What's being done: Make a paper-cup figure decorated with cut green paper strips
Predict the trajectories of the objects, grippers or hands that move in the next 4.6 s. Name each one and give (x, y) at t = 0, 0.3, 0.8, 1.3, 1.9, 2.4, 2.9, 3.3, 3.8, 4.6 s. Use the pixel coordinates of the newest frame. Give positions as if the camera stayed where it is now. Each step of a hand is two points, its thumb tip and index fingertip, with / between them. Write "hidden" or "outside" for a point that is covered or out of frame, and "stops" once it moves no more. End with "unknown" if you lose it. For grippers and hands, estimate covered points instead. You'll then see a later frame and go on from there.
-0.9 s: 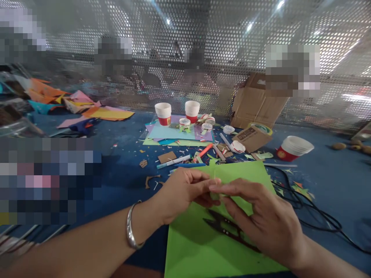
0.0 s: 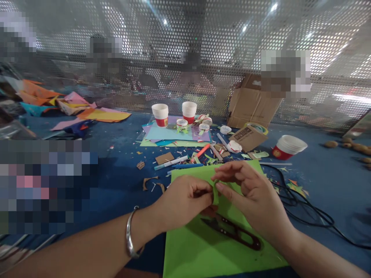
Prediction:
green paper strip: (215, 194) (214, 190) (214, 192) (215, 190) (216, 186) (216, 184) (217, 183) (216, 186) (214, 189) (214, 183)
left hand: (215, 199)/(207, 208) (214, 193)/(209, 205) (213, 203)/(209, 209) (220, 196)/(215, 201) (222, 197)/(216, 210) (222, 193)/(216, 205) (227, 193)/(217, 201) (220, 190)/(215, 203) (219, 181)/(219, 192) (217, 185)/(215, 197)
right hand: (218, 182)/(220, 173) (219, 180)/(221, 171) (219, 181)/(220, 175) (220, 181)/(222, 171) (220, 180)/(222, 170) (221, 180)/(223, 171) (220, 180)/(224, 167) (221, 181)/(224, 170) (222, 187)/(219, 183) (216, 184)/(219, 174)

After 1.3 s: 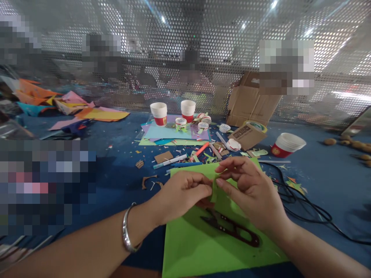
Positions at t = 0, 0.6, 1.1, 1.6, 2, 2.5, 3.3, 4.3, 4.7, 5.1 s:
green paper strip: (214, 188) (215, 184) (215, 182) (215, 181) (214, 184) (213, 187) (213, 181) (215, 180) (215, 184) (213, 189)
left hand: (219, 194)/(214, 199) (221, 195)/(215, 208) (221, 191)/(216, 203) (226, 190)/(216, 199) (219, 188)/(214, 201) (218, 179)/(218, 189) (216, 183)/(214, 195) (218, 187)/(210, 194) (220, 192)/(212, 195) (215, 190)/(210, 193)
right hand: (219, 178)/(221, 169) (219, 178)/(221, 168) (220, 178)/(222, 169) (219, 177)/(223, 165) (220, 179)/(223, 168) (221, 185)/(218, 181) (215, 182)/(218, 172) (217, 179)/(220, 185) (222, 185)/(215, 186) (223, 190)/(210, 188)

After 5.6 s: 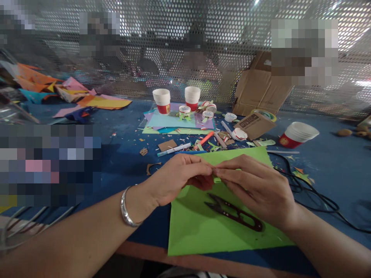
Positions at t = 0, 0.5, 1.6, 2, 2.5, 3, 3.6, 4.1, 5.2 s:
green paper strip: (216, 177) (216, 170) (219, 167) (219, 168) (218, 170) (218, 171) (218, 174) (221, 171) (222, 175)
left hand: (217, 171)/(215, 177) (216, 171)/(213, 179) (222, 171)/(218, 175) (222, 172)/(218, 176) (220, 177)/(213, 183) (221, 176)/(215, 184) (216, 171)/(214, 180) (220, 177)/(216, 182) (220, 179)/(218, 183)
right hand: (225, 179)/(212, 173) (223, 169)/(219, 170) (221, 166)/(222, 169) (221, 165)/(221, 169) (218, 171)/(222, 173) (221, 172)/(220, 173) (227, 179)/(218, 180) (224, 172)/(223, 174) (223, 177)/(226, 180)

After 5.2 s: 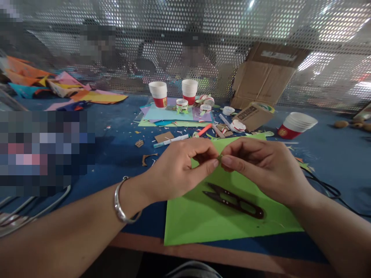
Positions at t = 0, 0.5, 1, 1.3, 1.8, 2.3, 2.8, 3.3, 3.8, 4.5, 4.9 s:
green paper strip: (220, 158) (221, 159) (215, 153) (219, 153) (219, 153) (219, 152) (216, 154) (215, 156) (216, 157) (213, 155) (215, 159)
left hand: (218, 162)/(216, 167) (214, 166)/(214, 174) (219, 156)/(213, 163) (225, 162)/(216, 163) (225, 161)/(216, 162) (224, 162)/(215, 162) (215, 160)/(213, 164) (211, 165)/(209, 170) (216, 164)/(212, 161) (216, 164)/(212, 160) (217, 167)/(210, 161)
right hand: (221, 159)/(224, 164) (220, 162)/(222, 168) (222, 158)/(216, 153) (224, 158)/(217, 156) (224, 158)/(215, 156) (224, 160)/(214, 156) (223, 158)/(216, 154) (223, 156)/(217, 157) (221, 158)/(220, 164) (218, 158)/(217, 158) (219, 161)/(219, 162)

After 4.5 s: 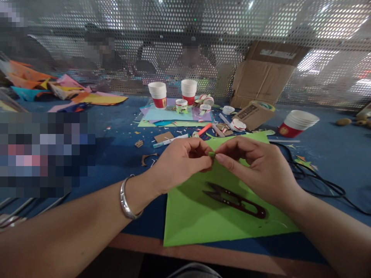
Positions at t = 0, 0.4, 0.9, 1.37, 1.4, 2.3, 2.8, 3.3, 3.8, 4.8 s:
green paper strip: (212, 154) (214, 158) (214, 161) (200, 138) (200, 138) (205, 140) (207, 137) (212, 145) (213, 147) (210, 148)
dark thread snips: (235, 200) (235, 200) (235, 200) (235, 200) (235, 200) (232, 168) (226, 159) (222, 157) stops
left hand: (216, 163)/(212, 159) (216, 166)/(209, 160) (216, 169)/(211, 162) (204, 142)/(199, 141) (203, 141)/(198, 140) (210, 142)/(204, 143) (211, 141)/(205, 142) (219, 151)/(209, 149) (220, 152)/(212, 151) (217, 155)/(207, 155)
right hand: (217, 157)/(216, 157) (219, 160)/(218, 161) (216, 163)/(219, 164) (220, 184)/(229, 187) (221, 190)/(231, 192) (223, 161)/(228, 163) (218, 151)/(220, 144) (216, 154)/(215, 152) (217, 153)/(215, 154) (215, 158)/(214, 154)

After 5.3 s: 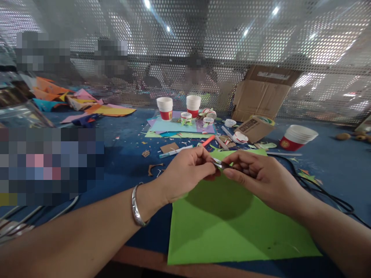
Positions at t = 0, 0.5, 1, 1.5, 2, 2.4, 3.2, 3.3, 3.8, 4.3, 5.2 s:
dark thread snips: (225, 168) (226, 168) (229, 163) (225, 167) (226, 168) (227, 168) (229, 162) (228, 162) (229, 162) (228, 162) (232, 159)
left hand: (219, 169)/(214, 167) (219, 168)/(213, 167) (219, 166)/(213, 166) (215, 167)/(210, 166) (215, 169)/(210, 167) (216, 170)/(210, 167) (219, 162)/(212, 163) (219, 160)/(211, 160) (221, 161)/(213, 160) stops
right hand: (222, 170)/(220, 169) (222, 170)/(221, 170) (227, 163)/(224, 166) (222, 170)/(221, 170) (224, 172)/(222, 172) (224, 172)/(223, 173) (227, 164)/(225, 163) (226, 165)/(224, 163) (226, 165)/(223, 162) (226, 164)/(224, 163) (229, 159)/(227, 161)

